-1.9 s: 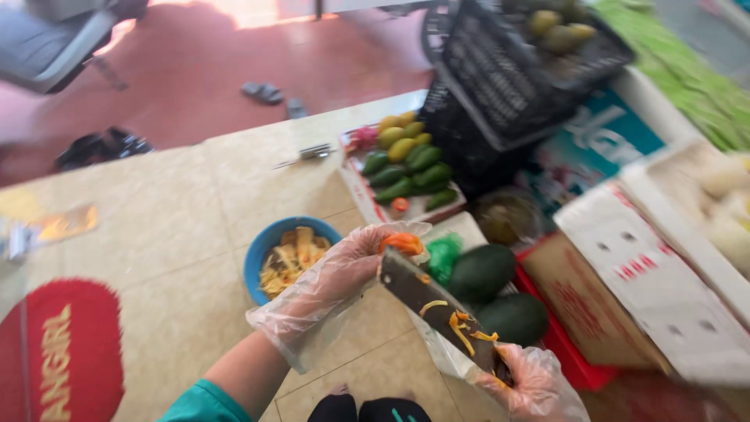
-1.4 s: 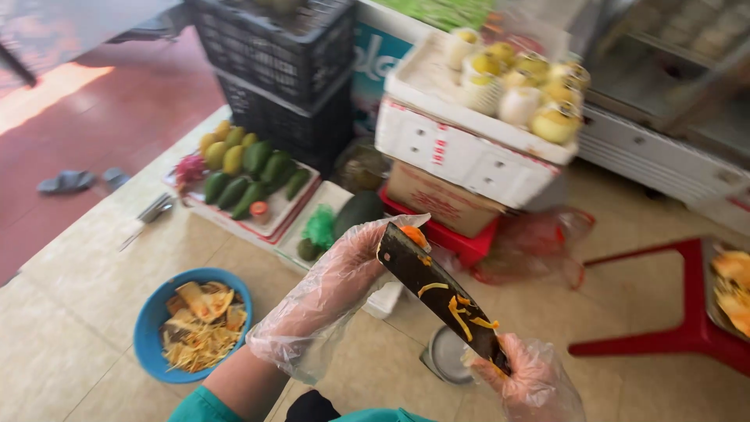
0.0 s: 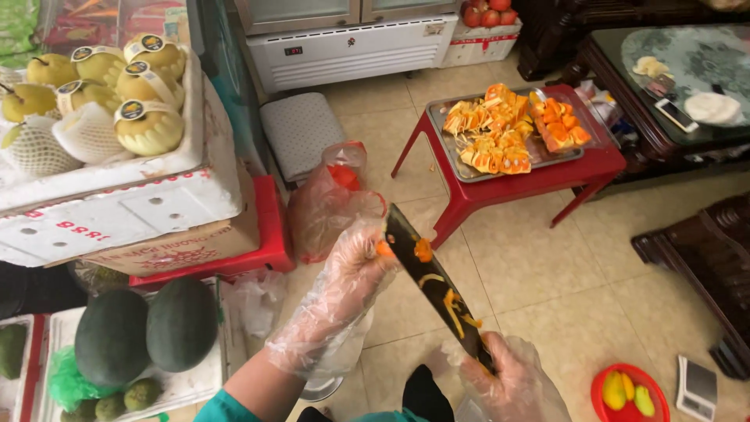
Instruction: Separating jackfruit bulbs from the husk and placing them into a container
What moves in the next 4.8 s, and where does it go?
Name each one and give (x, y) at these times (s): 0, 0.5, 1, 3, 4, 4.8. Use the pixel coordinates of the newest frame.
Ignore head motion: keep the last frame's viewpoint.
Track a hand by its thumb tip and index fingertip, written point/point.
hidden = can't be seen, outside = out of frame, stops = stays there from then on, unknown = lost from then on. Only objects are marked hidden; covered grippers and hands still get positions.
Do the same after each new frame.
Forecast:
cleaver with wooden handle: (438, 288) (601, 192) (613, 135) (609, 49) (543, 118) (562, 107)
peeled orange jackfruit bulb: (384, 249) (515, 172) (496, 124) hidden hidden hidden
left hand: (411, 252)/(423, 257) (524, 182)/(514, 170) (507, 129)/(501, 125) (565, 104)/(564, 120) (423, 152)/(445, 166) (437, 140)/(447, 160)
right hand: (461, 359)/(479, 360) (581, 270)/(592, 292) (589, 211)/(591, 221) (602, 111)/(603, 126) (529, 169)/(539, 187) (515, 142)/(513, 144)

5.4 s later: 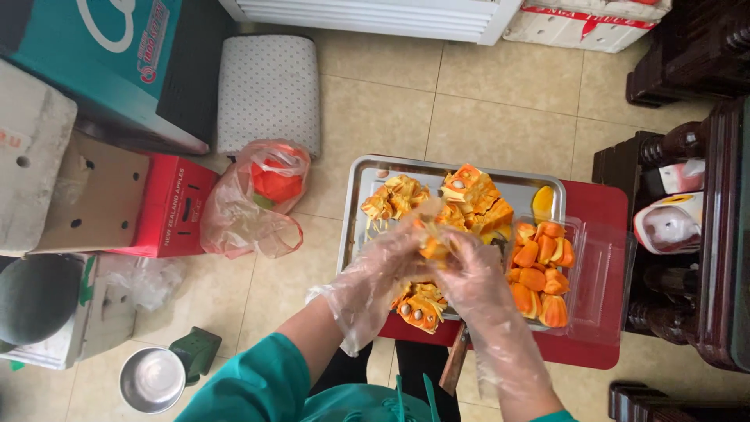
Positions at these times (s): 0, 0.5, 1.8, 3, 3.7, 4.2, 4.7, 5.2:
jackfruit bulb with husk strands: (432, 243) (410, 248) (413, 263) (414, 261) (408, 263) (414, 267) stops
left hand: (431, 226)/(430, 205) (409, 252)/(413, 217) (410, 273)/(408, 241) (418, 280)/(411, 235) (412, 281)/(412, 239) (417, 289)/(417, 253) (415, 286)/(423, 242) (407, 281)/(413, 246)
right hand: (426, 262)/(424, 234) (426, 262)/(422, 233) (433, 283)/(426, 261) (441, 286)/(430, 271) (446, 276)/(438, 256) (428, 298)/(427, 297) (436, 294)/(425, 281) (436, 292)/(431, 278)

